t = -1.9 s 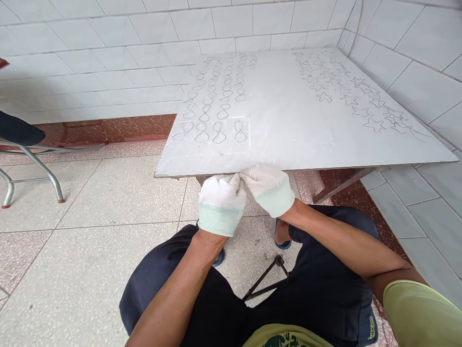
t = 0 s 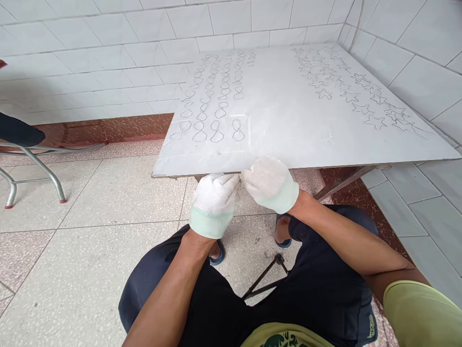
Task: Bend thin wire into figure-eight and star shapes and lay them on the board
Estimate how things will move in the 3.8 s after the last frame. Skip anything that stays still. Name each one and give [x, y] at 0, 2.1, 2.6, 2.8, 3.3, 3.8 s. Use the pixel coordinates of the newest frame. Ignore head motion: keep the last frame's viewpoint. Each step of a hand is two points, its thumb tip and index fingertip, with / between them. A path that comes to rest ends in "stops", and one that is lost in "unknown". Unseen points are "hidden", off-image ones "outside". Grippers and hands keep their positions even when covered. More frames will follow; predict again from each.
thin wire piece: [240, 175] [233, 184] [230, 183] [228, 185] [233, 191] [233, 191]
left hand: [237, 180]/[240, 185] [228, 178]/[231, 190] unknown
right hand: [241, 177]/[243, 181] [237, 178]/[244, 191] [236, 177]/[241, 191] [237, 177]/[246, 192] [233, 187]/[241, 198] [229, 190]/[237, 200]

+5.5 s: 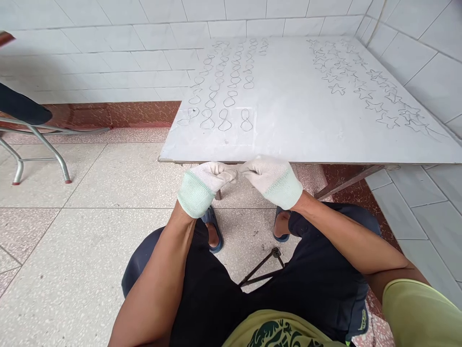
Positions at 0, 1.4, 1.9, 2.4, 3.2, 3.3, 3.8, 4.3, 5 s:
left hand: [234, 174]/[236, 178] [234, 181]/[231, 184] [228, 170]/[228, 180] [227, 163]/[233, 172] [233, 169]/[236, 174] [233, 170]/[235, 174] [237, 172]/[240, 179] [246, 179]/[246, 187] [238, 168]/[239, 174]
right hand: [246, 170]/[235, 178] [242, 176]/[251, 190] [245, 172]/[253, 186] [250, 167]/[249, 175] [240, 171]/[238, 175] [241, 170]/[239, 177] [244, 171]/[248, 183] [248, 172]/[248, 185] [242, 170]/[244, 182]

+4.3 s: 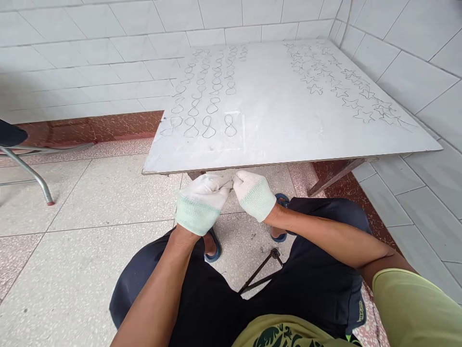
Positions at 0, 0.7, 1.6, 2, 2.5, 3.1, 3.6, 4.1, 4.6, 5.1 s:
thin wire piece: [231, 182] [228, 178] [223, 176] [224, 177] [224, 177] [221, 179] [227, 180] [228, 182] [219, 178] [222, 180]
left hand: [233, 185]/[233, 193] [224, 175]/[226, 180] [221, 173]/[220, 183] [224, 171]/[227, 175] [223, 173]/[224, 178] [218, 175]/[221, 183] [228, 183]/[227, 192] [229, 184]/[227, 192] [213, 175]/[211, 182] [220, 178]/[218, 179]
right hand: [235, 177]/[237, 190] [229, 176]/[232, 187] [221, 180]/[225, 186] [227, 178]/[229, 184] [226, 175]/[227, 185] [221, 177]/[222, 188] [224, 174]/[223, 180] [228, 177]/[230, 190] [221, 184]/[221, 187] [224, 189]/[226, 195]

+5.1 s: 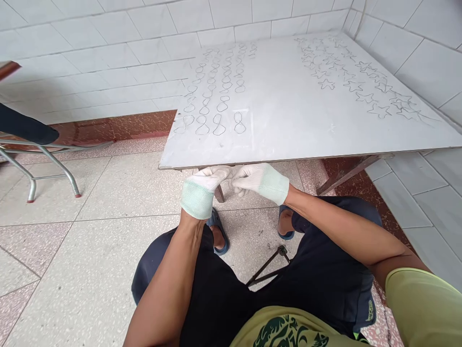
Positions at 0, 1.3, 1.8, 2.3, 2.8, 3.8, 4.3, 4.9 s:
thin wire piece: [232, 175] [233, 172] [228, 175] [230, 173] [227, 175] [229, 184] [235, 197] [234, 192]
left hand: [230, 173]/[229, 174] [216, 170]/[220, 174] [217, 168]/[221, 175] [207, 171]/[215, 173] [222, 173]/[222, 178] [223, 183]/[226, 189] [230, 200]/[226, 201] [233, 192]/[225, 205]
right hand: [233, 184]/[236, 190] [241, 165]/[245, 185] [233, 176]/[237, 171] [249, 157]/[242, 175] [230, 179]/[233, 181] [231, 182]/[242, 197] [234, 193]/[249, 204] [234, 194]/[240, 202]

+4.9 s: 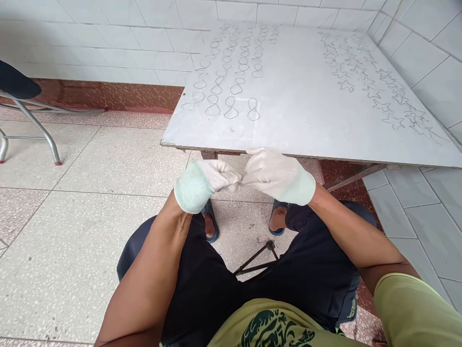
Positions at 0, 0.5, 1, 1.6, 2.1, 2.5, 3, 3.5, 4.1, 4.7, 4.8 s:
thin wire piece: [241, 180] [240, 175] [236, 172] [239, 171] [239, 167] [241, 169] [236, 166] [239, 165] [246, 162] [243, 161] [240, 160]
right hand: [242, 182]/[245, 191] [239, 176]/[248, 184] [244, 172]/[246, 172] [244, 171]/[252, 175] [249, 168]/[252, 179] [248, 164]/[248, 176] [247, 169]/[249, 176] [242, 164]/[250, 185] [249, 162]/[244, 167] [247, 159]/[253, 171] [251, 154]/[255, 166]

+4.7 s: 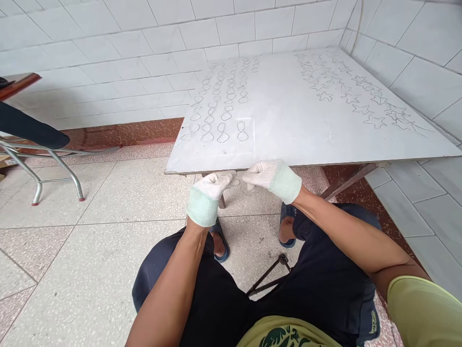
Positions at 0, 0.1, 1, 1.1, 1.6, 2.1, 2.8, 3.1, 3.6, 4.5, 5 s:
thin wire piece: [236, 179] [233, 178] [240, 176] [241, 177] [240, 175] [232, 182] [231, 189] [234, 192] [233, 190] [237, 200] [236, 190]
right hand: [239, 177]/[246, 187] [242, 172]/[247, 182] [245, 172]/[249, 180] [245, 173]/[249, 180] [246, 176]/[252, 185] [242, 174]/[243, 181] [233, 191]/[240, 198] [233, 198]/[240, 201] [236, 193]/[241, 192] [239, 204]/[244, 206] [238, 196]/[242, 198]

